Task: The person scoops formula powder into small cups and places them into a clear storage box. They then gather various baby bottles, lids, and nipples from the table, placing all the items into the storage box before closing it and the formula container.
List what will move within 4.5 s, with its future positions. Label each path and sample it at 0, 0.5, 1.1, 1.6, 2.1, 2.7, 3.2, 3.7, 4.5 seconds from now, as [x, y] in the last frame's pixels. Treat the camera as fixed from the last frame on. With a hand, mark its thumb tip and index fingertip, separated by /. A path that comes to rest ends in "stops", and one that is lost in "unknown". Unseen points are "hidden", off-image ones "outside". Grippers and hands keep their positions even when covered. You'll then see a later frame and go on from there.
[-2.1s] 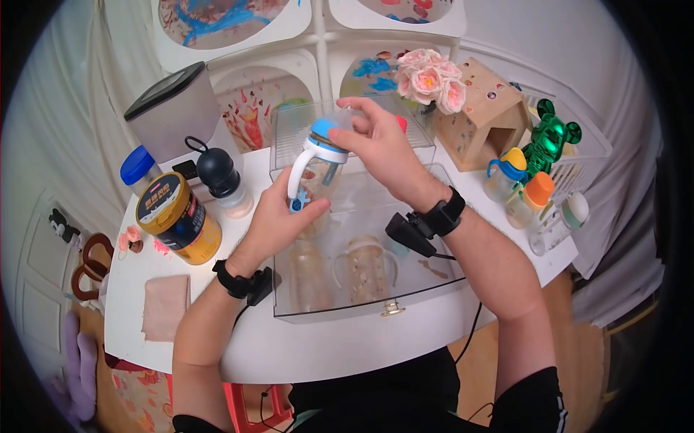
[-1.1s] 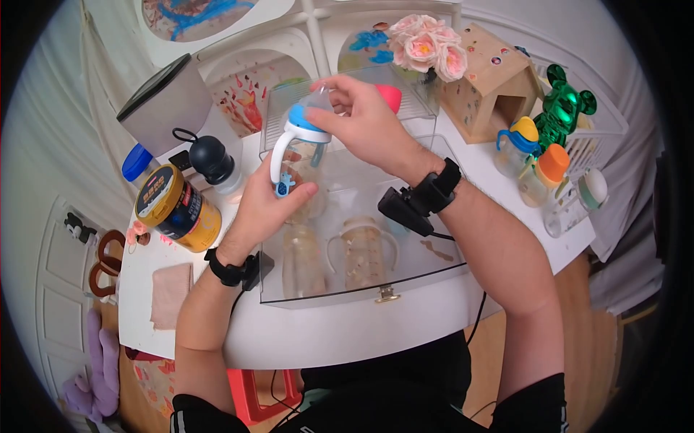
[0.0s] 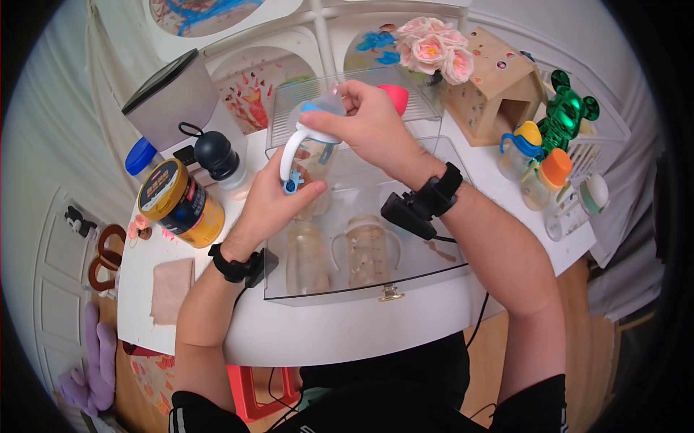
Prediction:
baby bottle with white handles and blue print: [310, 160] [308, 158] [311, 163] [307, 160] [305, 157] [481, 60] [489, 149] [479, 147] [476, 143]
bright blue collar with nipple: [320, 113] [316, 109] [321, 113] [313, 114] [313, 108] [503, 9] [499, 116] [493, 116] [490, 116]
left hand: [324, 186]/[306, 157] [319, 182]/[303, 154] [323, 188]/[307, 155] [318, 182]/[301, 148] [320, 184]/[302, 151] [308, 172]/[301, 143] [314, 178]/[304, 148] [311, 178]/[310, 159] [300, 163]/[310, 165]
right hand: [309, 117]/[317, 102] [312, 122]/[329, 93] [302, 123]/[323, 93] [314, 110]/[310, 100] [301, 120]/[311, 111] [484, 19]/[493, 14] [490, 124]/[501, 115] [487, 105]/[508, 87] [370, 165]/[355, 151]

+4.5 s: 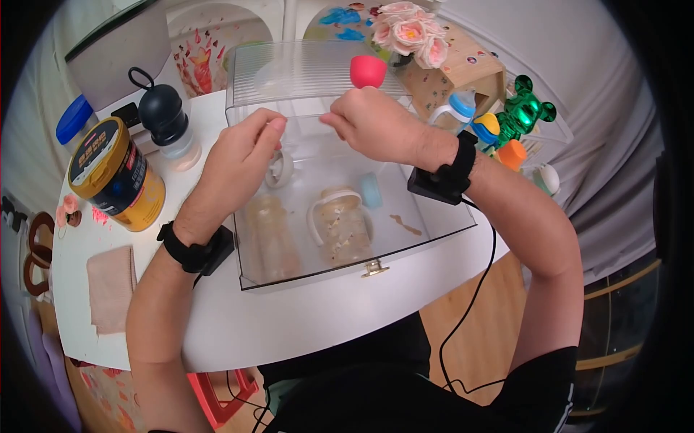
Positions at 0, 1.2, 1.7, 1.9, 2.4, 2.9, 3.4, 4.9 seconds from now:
clear bottle cap: hidden hidden [429, 30] [486, 62] [465, 96] [463, 95] [460, 94] hidden
left hand: [278, 123]/[282, 128] [286, 161]/[273, 162] [284, 160]/[274, 161] [285, 159]/[275, 161] [284, 159]/[274, 161] [286, 159]/[275, 160] [284, 160]/[275, 161] [286, 137]/[282, 139]
right hand: [349, 133]/[331, 118] [283, 96]/[260, 66] [419, 45]/[424, 15] [469, 69]/[483, 50] [457, 101]/[463, 80] [454, 103]/[466, 80] [447, 104]/[465, 79] [446, 71]/[460, 81]

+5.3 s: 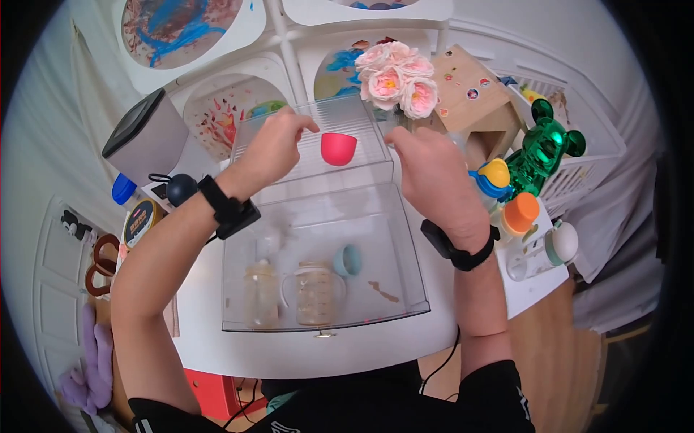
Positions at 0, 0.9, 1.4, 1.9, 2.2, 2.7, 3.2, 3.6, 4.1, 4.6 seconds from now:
red bottle cap: [338, 148] [324, 152] [313, 177] [296, 147] [305, 151] stops
short patterned baby bottle with white handles: [314, 293] [314, 293] [314, 293] [314, 293] [314, 293] [314, 293] [314, 293] [311, 279] stops
left hand: [292, 143]/[313, 124] [338, 178]/[325, 143] [318, 201]/[313, 156] [301, 164]/[296, 135] [311, 166]/[301, 136] [271, 173]/[259, 180] [324, 280]/[310, 252] [314, 286]/[317, 238] [313, 308]/[324, 258] [252, 279]/[252, 263]
right hand: [409, 160]/[391, 137] [361, 185]/[336, 141] [339, 204]/[331, 164] [357, 197]/[363, 186] [358, 197]/[363, 186] [358, 199]/[365, 186] [365, 209]/[371, 193] [368, 208]/[376, 192] [367, 209]/[375, 192] [363, 211]/[371, 195]

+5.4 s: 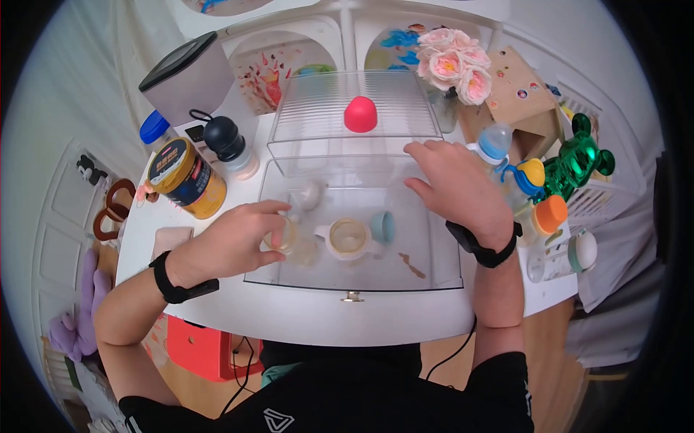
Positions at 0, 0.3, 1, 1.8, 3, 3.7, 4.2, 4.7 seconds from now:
tall clear baby bottle: [288, 238] [288, 245] [290, 246] [222, 162] [236, 155] [257, 171] [258, 149] [258, 145]
pale teal collar with nipple: [382, 226] [382, 226] [342, 180] [272, 101] [240, 139] [294, 154] [300, 133] [303, 138]
left hand: [281, 259]/[270, 244] [281, 263]/[287, 225] [276, 265]/[296, 230] [222, 167]/[214, 121] [258, 187]/[242, 119] [283, 200]/[269, 127] [266, 185]/[257, 118] [231, 125]/[252, 134]
right hand: [412, 182]/[417, 161] [416, 212]/[413, 182] [375, 239]/[376, 223] [257, 118]/[278, 79] [248, 164]/[246, 115] [283, 178]/[315, 146] [286, 160]/[306, 112] [298, 175]/[295, 109]

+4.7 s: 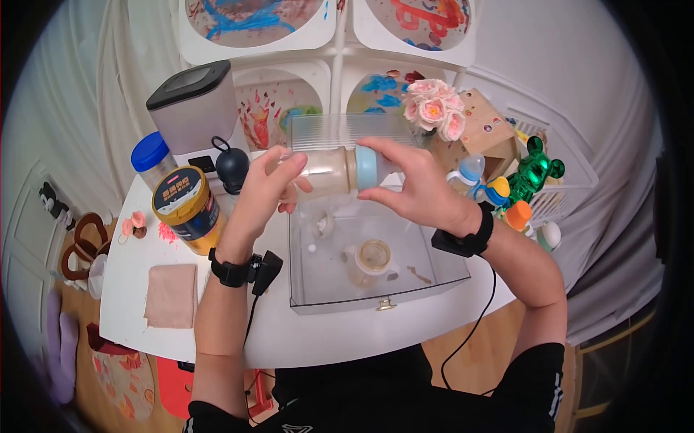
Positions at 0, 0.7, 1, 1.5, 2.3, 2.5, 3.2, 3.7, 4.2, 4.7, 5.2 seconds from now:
tall clear baby bottle: [320, 173] [321, 173] [323, 174] [319, 177] [336, 164] [332, 172] [335, 172] [413, 137] [478, 217] [471, 217] [469, 221]
pale teal collar with nipple: [369, 168] [368, 173] [377, 169] [370, 176] [393, 162] [388, 168] [391, 170] [466, 138] [491, 199] [483, 204] hidden
left hand: [299, 152]/[303, 164] [291, 145]/[299, 156] [295, 150]/[301, 150] [294, 151]/[300, 154] [307, 164]/[296, 119] [315, 177]/[304, 131] [320, 178]/[308, 135] [325, 192]/[308, 131] [305, 192]/[306, 180] [281, 180]/[294, 167] [295, 183]/[302, 176]
right hand: [362, 198]/[361, 144] [353, 204]/[351, 143] [362, 200]/[359, 152] [356, 203]/[358, 158] [377, 177]/[372, 159] [375, 184]/[370, 163] [379, 192]/[378, 158] [456, 162]/[463, 121] [494, 219]/[490, 189] [488, 219]/[484, 191] [433, 179]/[430, 160]

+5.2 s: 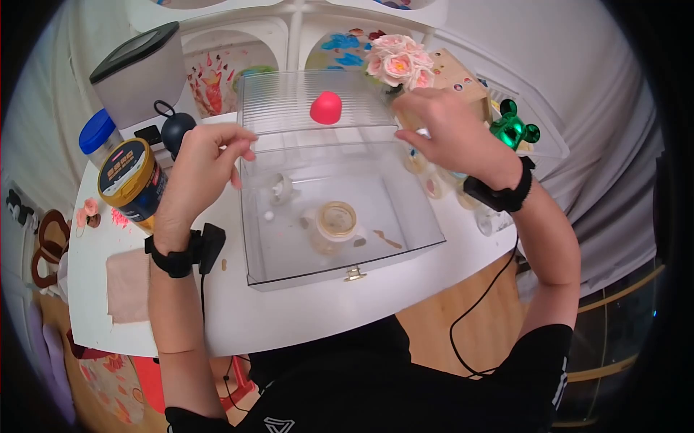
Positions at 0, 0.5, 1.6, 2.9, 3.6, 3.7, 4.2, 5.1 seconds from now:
red bottle cap: [326, 107] [324, 108] [461, 137] [345, 107] stops
short patterned baby bottle with white handles: [335, 224] [335, 224] [335, 224] [335, 224] [335, 224] [335, 224] [334, 230] [241, 132]
white collar with nipple and straw: [280, 189] [280, 189] [280, 189] hidden [297, 165] [309, 152] [398, 123] [352, 79]
left hand: [244, 143]/[252, 135] [224, 155]/[245, 115] [254, 190]/[254, 153] [274, 192]/[285, 158] [273, 170]/[288, 143] [269, 169]/[286, 143] [313, 248]/[337, 203] [248, 145]/[233, 103]
right hand: [403, 133]/[399, 112] [324, 116]/[330, 92] [460, 152]/[459, 125] [292, 206]/[269, 180] [303, 188]/[293, 163] [318, 172]/[309, 144] [393, 149]/[398, 117] [336, 103]/[374, 60]

